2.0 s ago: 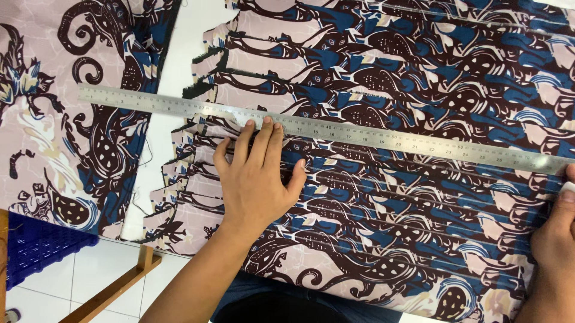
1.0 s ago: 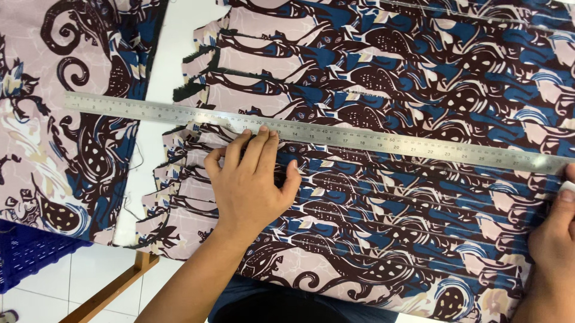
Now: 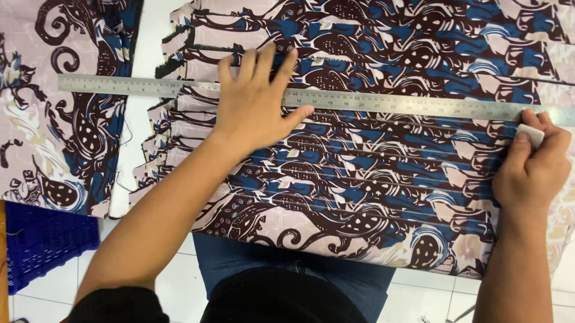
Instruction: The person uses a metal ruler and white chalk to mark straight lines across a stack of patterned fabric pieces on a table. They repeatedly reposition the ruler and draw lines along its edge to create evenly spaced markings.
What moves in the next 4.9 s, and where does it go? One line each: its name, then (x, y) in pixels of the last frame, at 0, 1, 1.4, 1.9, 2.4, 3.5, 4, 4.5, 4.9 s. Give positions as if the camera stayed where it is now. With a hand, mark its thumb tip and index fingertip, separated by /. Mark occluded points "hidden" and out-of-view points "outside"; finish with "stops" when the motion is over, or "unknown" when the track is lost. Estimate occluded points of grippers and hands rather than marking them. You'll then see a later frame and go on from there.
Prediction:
long metal ruler: (358, 101) (368, 104) (366, 102) (362, 94) (370, 96) (374, 95) (403, 90) (358, 72) (359, 72)
white tailor's chalk: (530, 135) (544, 146) (544, 144) (544, 131) (555, 137) (564, 128) (567, 120) (551, 104) (557, 105)
left hand: (307, 110)/(289, 52) (283, 135)/(252, 96) (284, 135)/(252, 93) (283, 131)/(247, 87) (287, 131)/(253, 89) (292, 130)/(258, 91) (298, 132)/(262, 83) (327, 125)/(302, 78) (330, 124)/(305, 74)
right hand: (527, 133)/(536, 126) (539, 146)/(540, 125) (539, 145)/(542, 125) (546, 137)/(536, 119) (549, 136)/(559, 127) (562, 126)/(572, 119) (561, 124)/outside (551, 105)/(564, 85) (550, 104)/(561, 94)

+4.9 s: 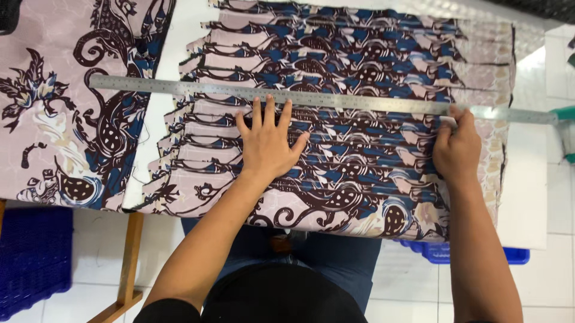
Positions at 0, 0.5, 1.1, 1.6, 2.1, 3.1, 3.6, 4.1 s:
long metal ruler: (323, 100) (319, 98) (292, 96) (299, 94) (312, 96) (347, 107) stops
white tailor's chalk: (447, 122) (335, 88) (271, 86) (190, 77) (272, 79) (486, 110) (446, 117) (405, 124)
left hand: (306, 135)/(287, 100) (306, 133)/(288, 100) (303, 134)/(282, 100) (295, 141)/(281, 106) (306, 134)/(291, 100) (305, 144)/(294, 105) (302, 142)/(295, 108) (299, 139)/(290, 106)
right hand: (443, 122)/(448, 116) (335, 90)/(336, 86) (273, 88)/(271, 81) (192, 79)/(190, 73) (275, 82)/(268, 70) (485, 114)/(487, 107) (493, 119)/(498, 111) (405, 125)/(412, 114)

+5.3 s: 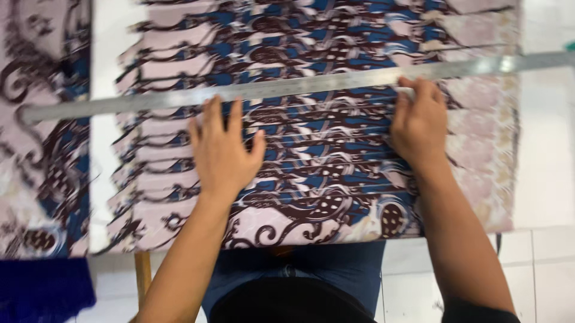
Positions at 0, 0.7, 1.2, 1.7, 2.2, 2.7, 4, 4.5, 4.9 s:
long metal ruler: (301, 85) (286, 83) (297, 84) (273, 82) (269, 84) (258, 82) (270, 83) (294, 84) (307, 86)
white tailor's chalk: (404, 92) (406, 95) (407, 97) (398, 91) (440, 49) (333, 60) (242, 71) (395, 60) (511, 53)
left hand: (260, 131)/(236, 97) (255, 130)/(229, 91) (257, 129)/(231, 91) (267, 131)/(243, 92) (272, 130)/(250, 92) (268, 129)/(243, 88) (270, 132)/(243, 90) (271, 135)/(248, 93) (273, 137)/(247, 95)
right hand: (403, 94)/(408, 84) (404, 95)/(411, 92) (404, 97)/(411, 93) (395, 91)/(400, 80) (443, 51)/(444, 43) (334, 62)/(332, 55) (242, 75)/(239, 66) (398, 67)/(398, 60) (510, 53)/(514, 51)

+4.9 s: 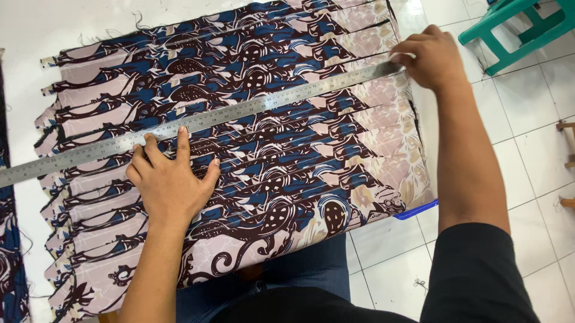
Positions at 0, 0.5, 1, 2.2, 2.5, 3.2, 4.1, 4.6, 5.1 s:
long metal ruler: (235, 111) (238, 110) (223, 106) (218, 104) (213, 105) (215, 103) (205, 104) (190, 106) (176, 102)
white tailor's chalk: (395, 57) (314, 99) (300, 92) (312, 92) (308, 94) (305, 94) (228, 84) (208, 89) (112, 108)
left hand: (214, 162)/(183, 130) (212, 158)/(184, 129) (206, 151)/(175, 123) (208, 148)/(164, 122) (206, 149)/(161, 121) (206, 147)/(160, 121) (205, 146)/(174, 115) (202, 143)/(168, 114) (197, 142)/(161, 114)
right hand: (394, 58)/(397, 56) (325, 103)/(322, 95) (298, 94)/(301, 81) (307, 88)/(312, 86) (305, 91)/(309, 88) (302, 91)/(306, 88) (230, 88)/(232, 84) (203, 92)/(203, 86) (113, 113)/(110, 107)

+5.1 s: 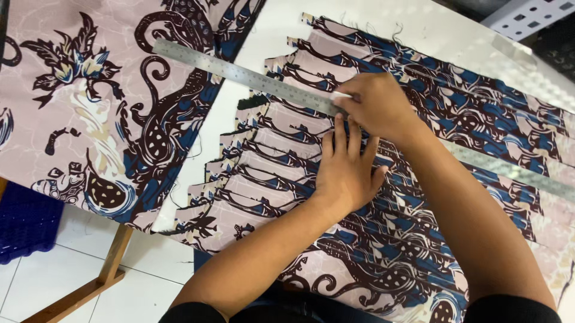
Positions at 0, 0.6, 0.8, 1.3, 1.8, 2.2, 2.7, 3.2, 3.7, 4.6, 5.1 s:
long metal ruler: (395, 127) (395, 130) (400, 132) (408, 140) (422, 148) (419, 150) (445, 161) (441, 160) (444, 155) (444, 154) (450, 156)
white tailor's chalk: (341, 97) (375, 68) (401, 117) (445, 142) (565, 185) outside (505, 201) (504, 200) (504, 196) (497, 193) (500, 193)
left hand: (383, 169)/(372, 127) (389, 170)/(379, 126) (391, 171)/(382, 128) (389, 175)/(380, 136) (384, 178)/(375, 139) (379, 174)/(372, 141) (376, 176)/(366, 148) (373, 175)/(365, 145) (379, 174)/(371, 137) stops
right hand: (339, 102)/(338, 94) (364, 76)/(368, 64) (400, 117)/(403, 108) (443, 143)/(443, 137) (561, 189)/(564, 182) outside (504, 200)/(510, 197) (503, 200)/(511, 193) (502, 196)/(510, 192) (494, 195)/(499, 192) (496, 195)/(503, 188)

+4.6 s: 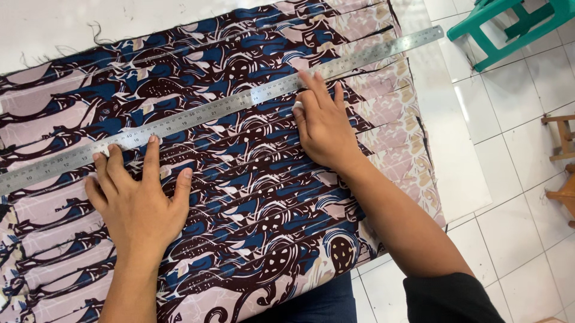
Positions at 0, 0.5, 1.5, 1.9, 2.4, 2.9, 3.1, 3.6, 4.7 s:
long metal ruler: (225, 107) (231, 105) (238, 101) (237, 102) (241, 99) (185, 115) (185, 113) (163, 121) (168, 114)
left hand: (186, 172)/(154, 141) (186, 173)/(154, 141) (188, 175)/(153, 143) (189, 174)/(152, 143) (184, 173)/(124, 146) (176, 170)/(108, 145) (176, 169)/(99, 150) stops
right hand: (296, 109)/(299, 103) (297, 108)/(299, 98) (299, 108)/(301, 102) (301, 109)/(302, 102) (299, 110)/(302, 105) (297, 111)/(295, 86) (298, 108)/(297, 87) (297, 107)/(300, 100) (298, 105)/(302, 97)

